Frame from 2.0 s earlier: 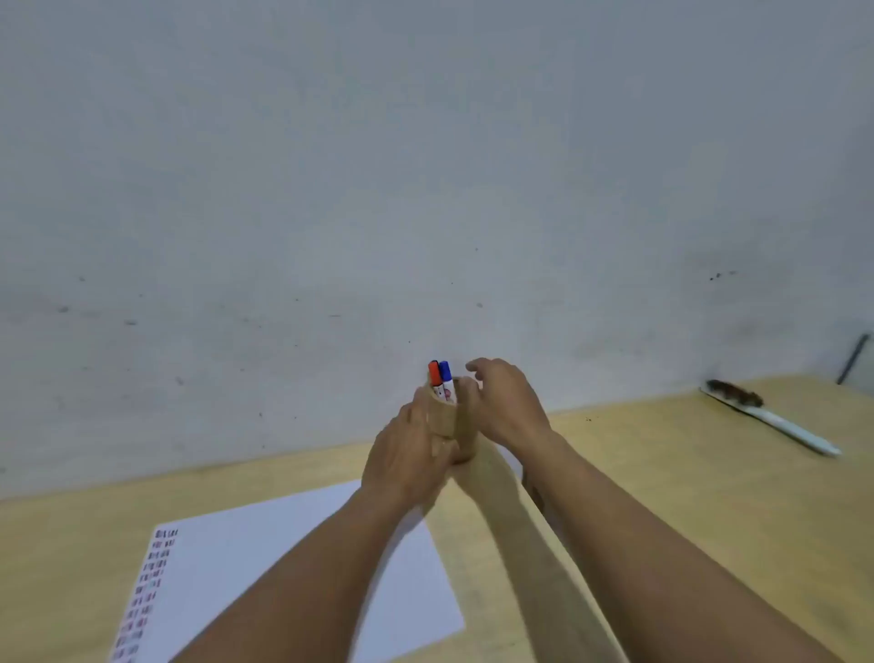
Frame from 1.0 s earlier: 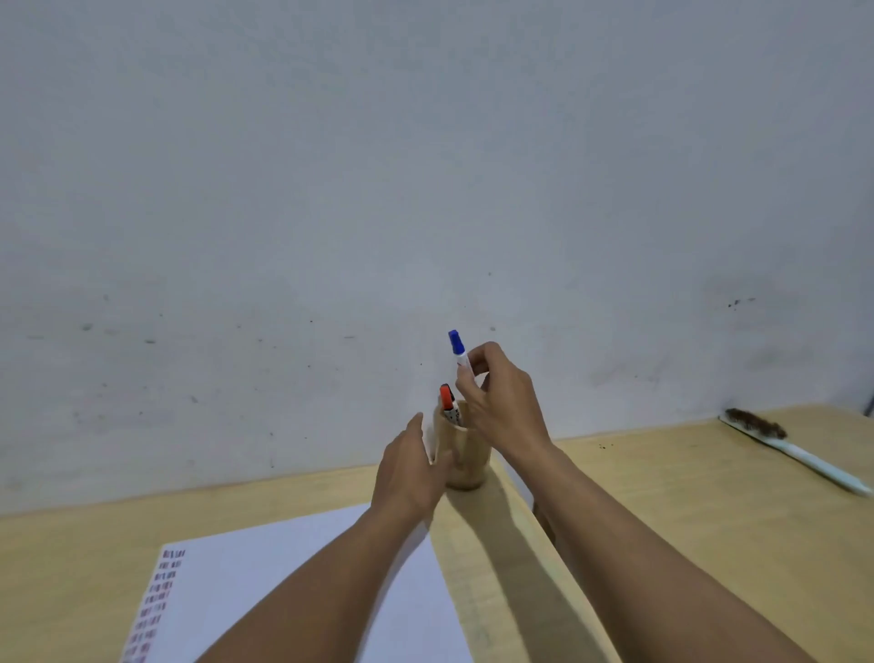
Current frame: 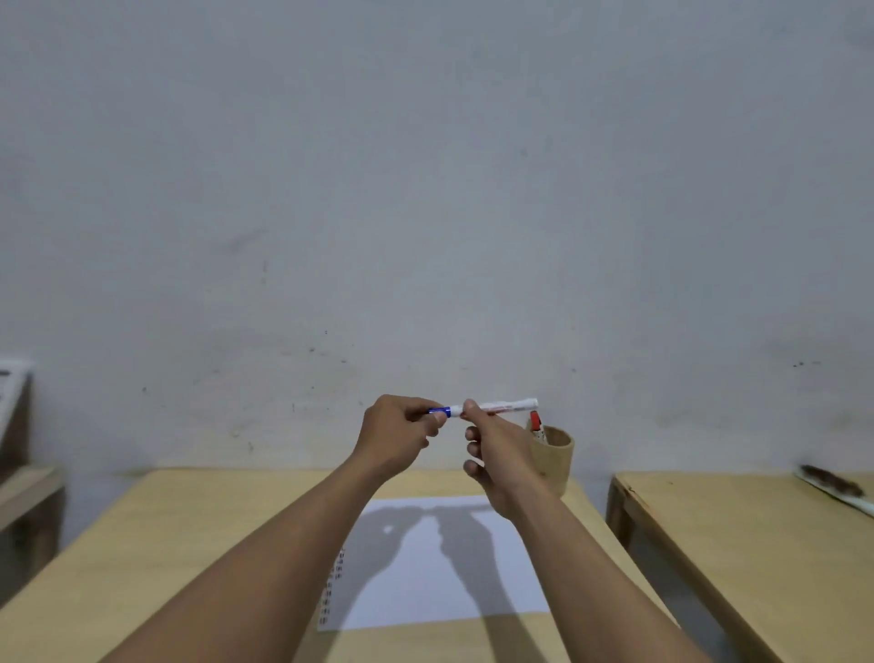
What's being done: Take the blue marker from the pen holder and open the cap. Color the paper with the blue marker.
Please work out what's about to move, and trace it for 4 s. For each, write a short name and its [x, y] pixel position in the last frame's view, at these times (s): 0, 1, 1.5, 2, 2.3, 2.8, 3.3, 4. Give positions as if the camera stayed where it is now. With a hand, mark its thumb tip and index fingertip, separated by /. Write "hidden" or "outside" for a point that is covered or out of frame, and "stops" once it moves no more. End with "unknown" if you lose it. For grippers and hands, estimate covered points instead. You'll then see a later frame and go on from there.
blue marker: [489, 407] [409, 474] [380, 508] [370, 535] [370, 533] [387, 518] [410, 497] [472, 452]
blue marker cap: [440, 411] [304, 503] [305, 527] [305, 527] [305, 527] [305, 527] [324, 519] [419, 458]
left hand: [438, 415]/[446, 411] [294, 511]/[308, 499] [294, 538]/[282, 507] [298, 570]/[300, 536] [300, 571]/[300, 536] [307, 527]/[301, 498] [310, 513]/[321, 509] [410, 455]/[418, 453]
right hand: [469, 402]/[456, 416] [378, 487]/[374, 494] [352, 526]/[353, 537] [343, 554]/[356, 573] [340, 555]/[354, 572] [355, 529]/[358, 542] [389, 500]/[380, 512] [446, 451]/[442, 457]

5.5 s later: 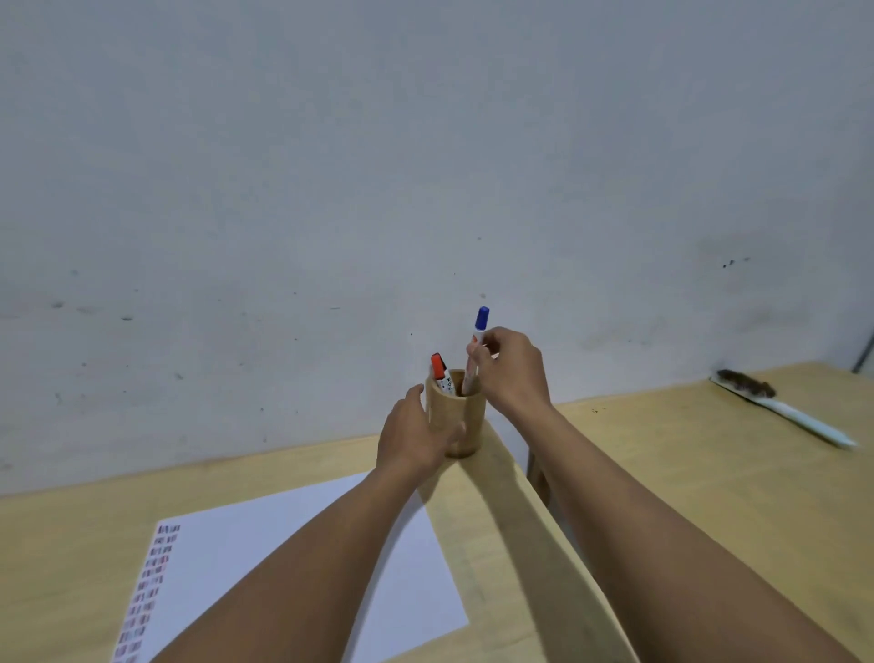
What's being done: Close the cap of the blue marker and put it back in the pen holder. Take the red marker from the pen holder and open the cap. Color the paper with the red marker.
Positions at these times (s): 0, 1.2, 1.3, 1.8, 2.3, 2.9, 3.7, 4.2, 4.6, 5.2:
blue marker: [474, 355] hidden hidden hidden [464, 377] stops
blue marker cap: [482, 319] hidden hidden hidden [463, 356] stops
red marker: [445, 385] [447, 345] [442, 337] [380, 360] [318, 378] [218, 460] [182, 589] [177, 596] [195, 583] [237, 529]
red marker cap: [437, 365] [441, 323] [434, 315] [352, 354] [241, 381] [87, 535] [105, 590] [105, 590] [105, 590] [104, 575]
left hand: [465, 423]/[422, 386] [433, 435]/[417, 391] [419, 411]/[398, 375] [335, 346]/[346, 345] [211, 379]/[231, 380] [58, 523]/[91, 497] [76, 632]/[85, 599] [75, 640]/[81, 586] [65, 639]/[80, 595] [82, 582]/[110, 577]
right hand: [475, 338]/[473, 346] [440, 331]/[446, 345] [436, 327]/[440, 336] [379, 359]/[375, 350] [255, 372]/[246, 394] [160, 498]/[147, 511] [134, 637]/outside [135, 639]/outside [146, 630]/outside [191, 560]/[191, 562]

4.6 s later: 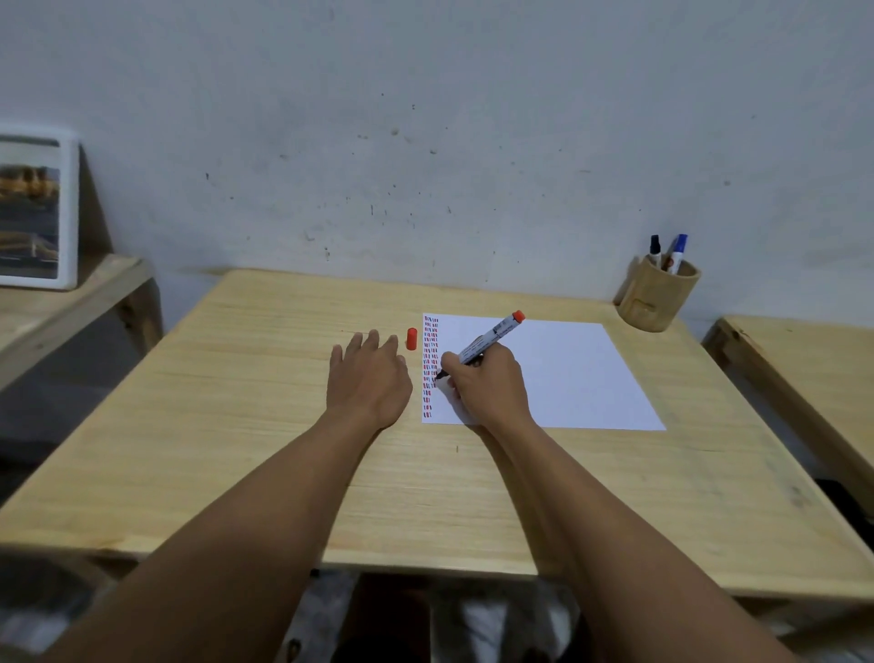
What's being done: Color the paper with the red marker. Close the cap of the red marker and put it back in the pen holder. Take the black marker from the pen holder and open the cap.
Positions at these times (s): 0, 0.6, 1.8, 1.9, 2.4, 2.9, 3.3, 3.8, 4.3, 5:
red marker: [482, 343] [519, 314] [605, 264] [614, 257] [696, 246] [706, 236] [682, 261] hidden hidden hidden
red marker cap: [411, 338] [423, 324] [579, 248] [594, 240] [697, 212] [723, 206] [687, 248] hidden hidden [694, 253]
black marker: [654, 260] [654, 260] [654, 260] [654, 260] [654, 260] [654, 260] [654, 260] [656, 261] [689, 217] [630, 218]
black marker cap: [654, 245] [654, 245] [654, 245] [654, 245] [654, 245] [654, 245] [654, 245] [654, 246] [688, 193] [597, 211]
left hand: [396, 356]/[390, 340] [413, 323]/[425, 327] [576, 228]/[587, 237] [593, 219]/[604, 231] [646, 222]/[648, 229] [671, 299]/[636, 267] [672, 304]/[658, 282] [655, 308]/[656, 285] [639, 276]/[626, 244] [586, 204]/[593, 212]
right hand: [451, 361]/[460, 384] [491, 324]/[484, 328] [613, 260]/[627, 249] [624, 264]/[610, 254] [701, 248]/[686, 261] [709, 228]/[701, 239] [679, 258]/[696, 252] [673, 261]/[663, 268] [698, 202]/[699, 210] [628, 207]/[636, 212]

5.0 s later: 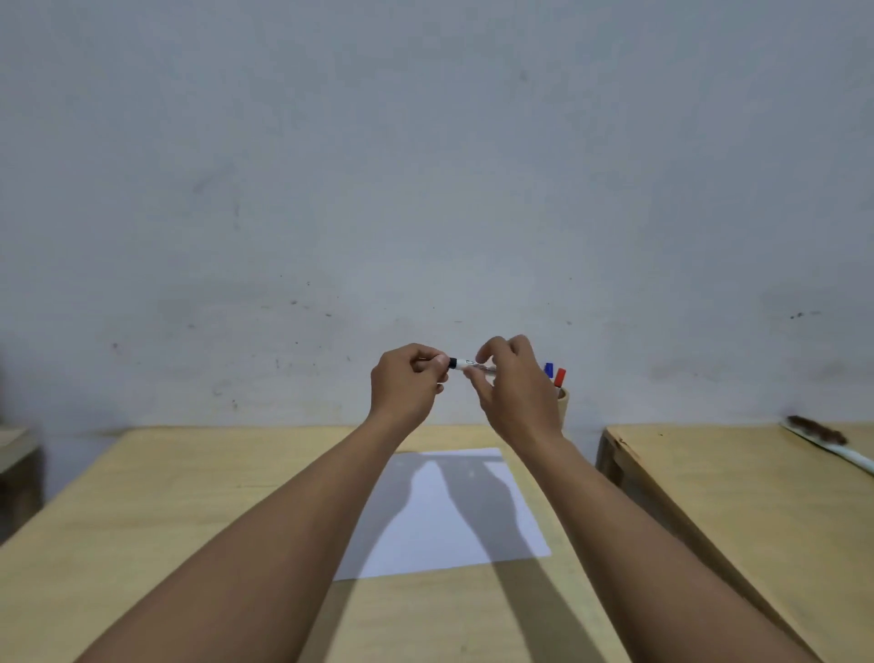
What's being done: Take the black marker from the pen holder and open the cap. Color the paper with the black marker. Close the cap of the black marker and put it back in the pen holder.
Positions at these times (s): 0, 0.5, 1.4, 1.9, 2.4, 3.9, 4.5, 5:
black marker: [477, 366] [439, 395] [370, 493] [369, 492] [377, 487] [470, 413] [454, 407] [519, 380]
black marker cap: [451, 362] [387, 391] [298, 496] [307, 493] [307, 493] [409, 418] [435, 395] [510, 354]
left hand: [438, 359]/[445, 364] [372, 388]/[379, 395] [291, 504]/[302, 499] [294, 510]/[290, 491] [293, 512]/[290, 495] [396, 413]/[405, 418] [425, 383]/[438, 393] [474, 365]/[488, 375]
right hand: [468, 360]/[479, 362] [398, 387]/[391, 400] [337, 517]/[344, 532] [338, 516]/[357, 539] [344, 513]/[354, 535] [437, 409]/[430, 421] [468, 414]/[461, 400] [522, 387]/[517, 397]

